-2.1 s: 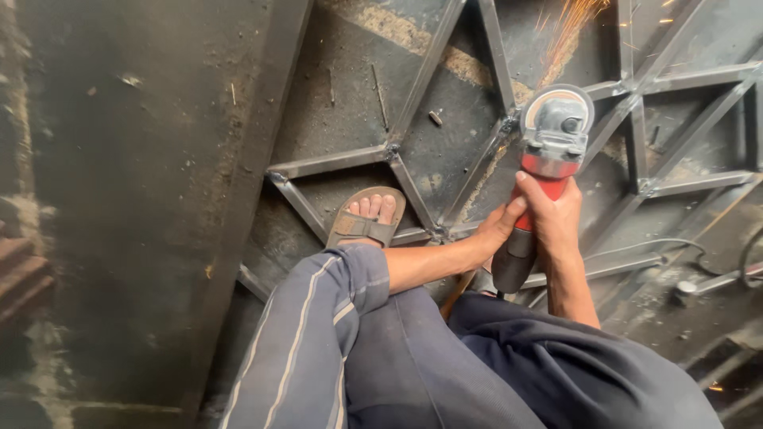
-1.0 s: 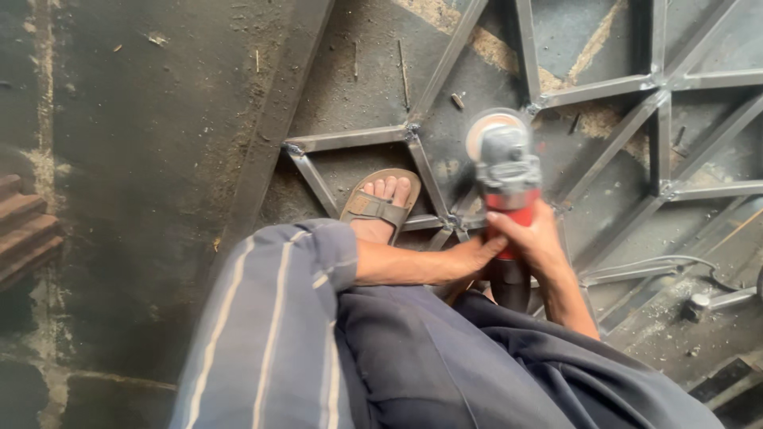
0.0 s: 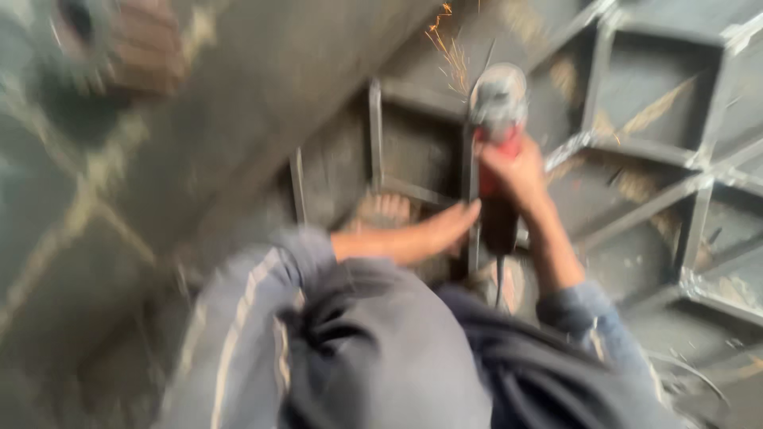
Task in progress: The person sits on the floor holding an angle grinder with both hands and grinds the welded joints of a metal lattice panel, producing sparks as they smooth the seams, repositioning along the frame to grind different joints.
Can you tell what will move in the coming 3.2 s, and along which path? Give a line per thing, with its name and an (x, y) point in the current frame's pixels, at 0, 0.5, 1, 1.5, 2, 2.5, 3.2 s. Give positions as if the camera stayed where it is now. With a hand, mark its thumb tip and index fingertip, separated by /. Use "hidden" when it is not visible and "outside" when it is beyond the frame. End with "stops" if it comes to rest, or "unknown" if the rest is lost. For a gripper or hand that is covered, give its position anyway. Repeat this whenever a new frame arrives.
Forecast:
red angle grinder: (498, 149) (478, 184) (474, 199) (465, 200) (468, 215) (483, 210) (496, 203)
left hand: (477, 205)/(482, 217) (455, 213)/(477, 224) (462, 225)/(480, 221) (456, 223)/(481, 243) (458, 237)/(474, 241) (470, 232)/(486, 229) (483, 229)/(501, 233)
right hand: (481, 150)/(488, 134) (463, 172)/(481, 161) (460, 193)/(465, 190) (452, 186)/(458, 180) (454, 204)/(457, 202) (466, 198)/(469, 195) (478, 193)/(481, 191)

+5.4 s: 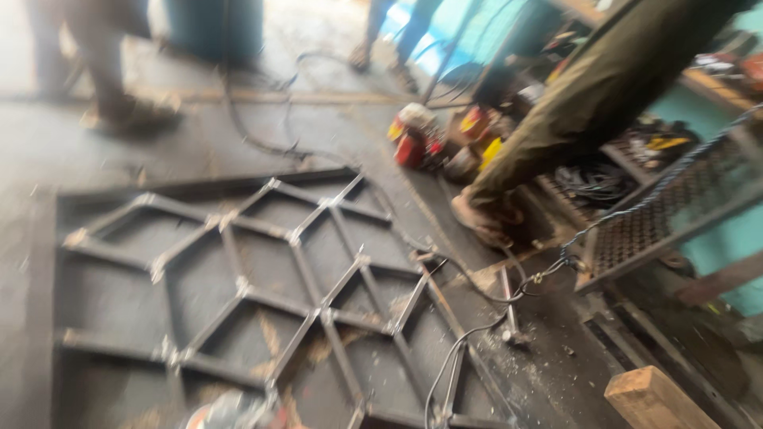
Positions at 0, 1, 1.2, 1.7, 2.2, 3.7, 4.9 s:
red angle grinder: (238, 415) (282, 426) outside outside outside outside (336, 420)
left hand: (308, 410)/(314, 398) outside/(319, 411) outside outside outside outside outside

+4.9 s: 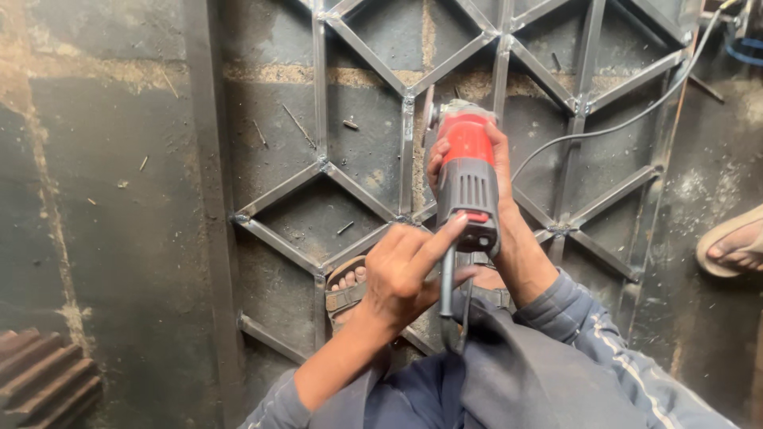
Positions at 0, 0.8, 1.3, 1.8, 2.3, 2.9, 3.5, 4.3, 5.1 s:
red angle grinder: (465, 167) (456, 168) (428, 198) (308, 129) (133, 212) (115, 258) (118, 253) (105, 250) hidden
left hand: (472, 267)/(459, 215) (476, 276)/(482, 251) (407, 270)/(414, 218) (351, 196)/(304, 145) (189, 228)/(129, 234) (162, 267)/(122, 289) (165, 247)/(123, 277) (145, 230)/(94, 263) (253, 258)/(214, 236)
right hand: (491, 118)/(446, 126) (479, 128)/(428, 144) (441, 207)/(398, 174) (396, 211)/(390, 163) (465, 221)/(459, 179) (463, 211)/(456, 161) (540, 283)/(479, 199) (394, 317)/(383, 303) (445, 387)/(415, 312)

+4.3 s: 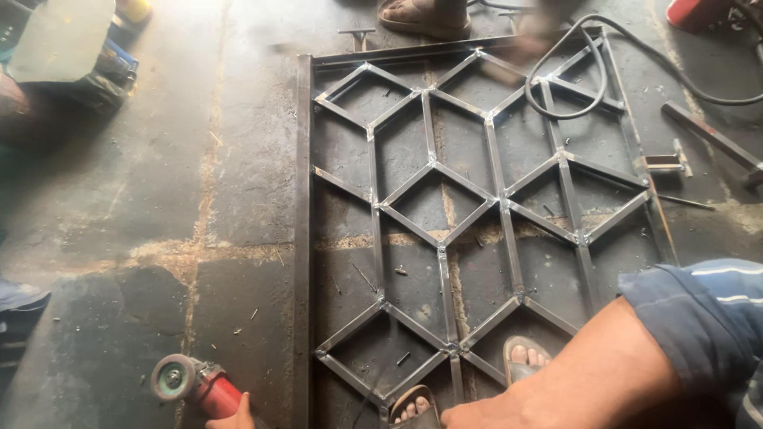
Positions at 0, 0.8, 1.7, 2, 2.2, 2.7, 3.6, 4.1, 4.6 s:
red angle grinder: (212, 393) hidden (468, 359) (467, 317) (467, 295) (476, 330) (480, 342) (481, 348) (483, 348)
left hand: (243, 374)/(201, 406) (326, 397)/(295, 379) (460, 418)/(456, 367) unknown
right hand: outside outside/(458, 389) (515, 354)/(451, 342) (496, 346)/(443, 326) (486, 299)/(444, 291) (489, 317)/(459, 313) (463, 335)/(466, 334) (472, 339)/(466, 342) (477, 344)/(470, 346)

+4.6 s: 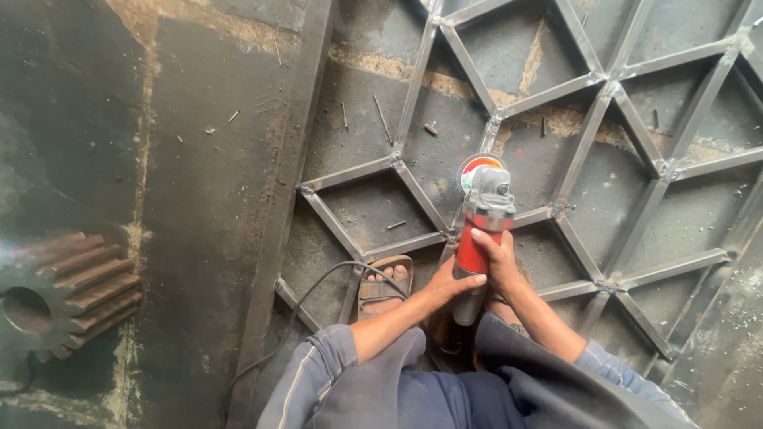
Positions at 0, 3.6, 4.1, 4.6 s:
red angle grinder: (480, 236) hidden (479, 202) (478, 237)

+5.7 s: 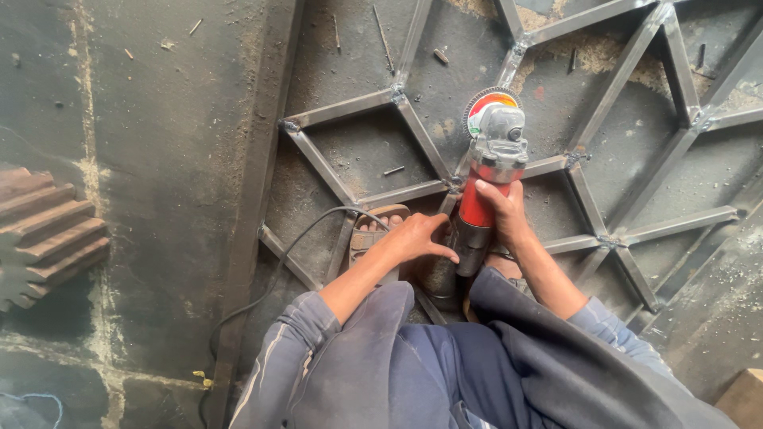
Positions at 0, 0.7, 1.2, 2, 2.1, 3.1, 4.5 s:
red angle grinder: (485, 185) (488, 184) (505, 183) (521, 174) (522, 174) (532, 183) (556, 181)
left hand: (456, 260)/(440, 227) (458, 262)/(445, 228) (484, 302)/(497, 268) (496, 285)/(509, 250) (496, 286)/(509, 252) (500, 279)/(502, 272) (519, 292)/(524, 256)
right hand: (482, 185)/(471, 177) (483, 183)/(473, 173) (531, 169)/(483, 161) (546, 167)/(506, 149) (546, 169)/(506, 151) (560, 176)/(512, 166) (594, 202)/(528, 176)

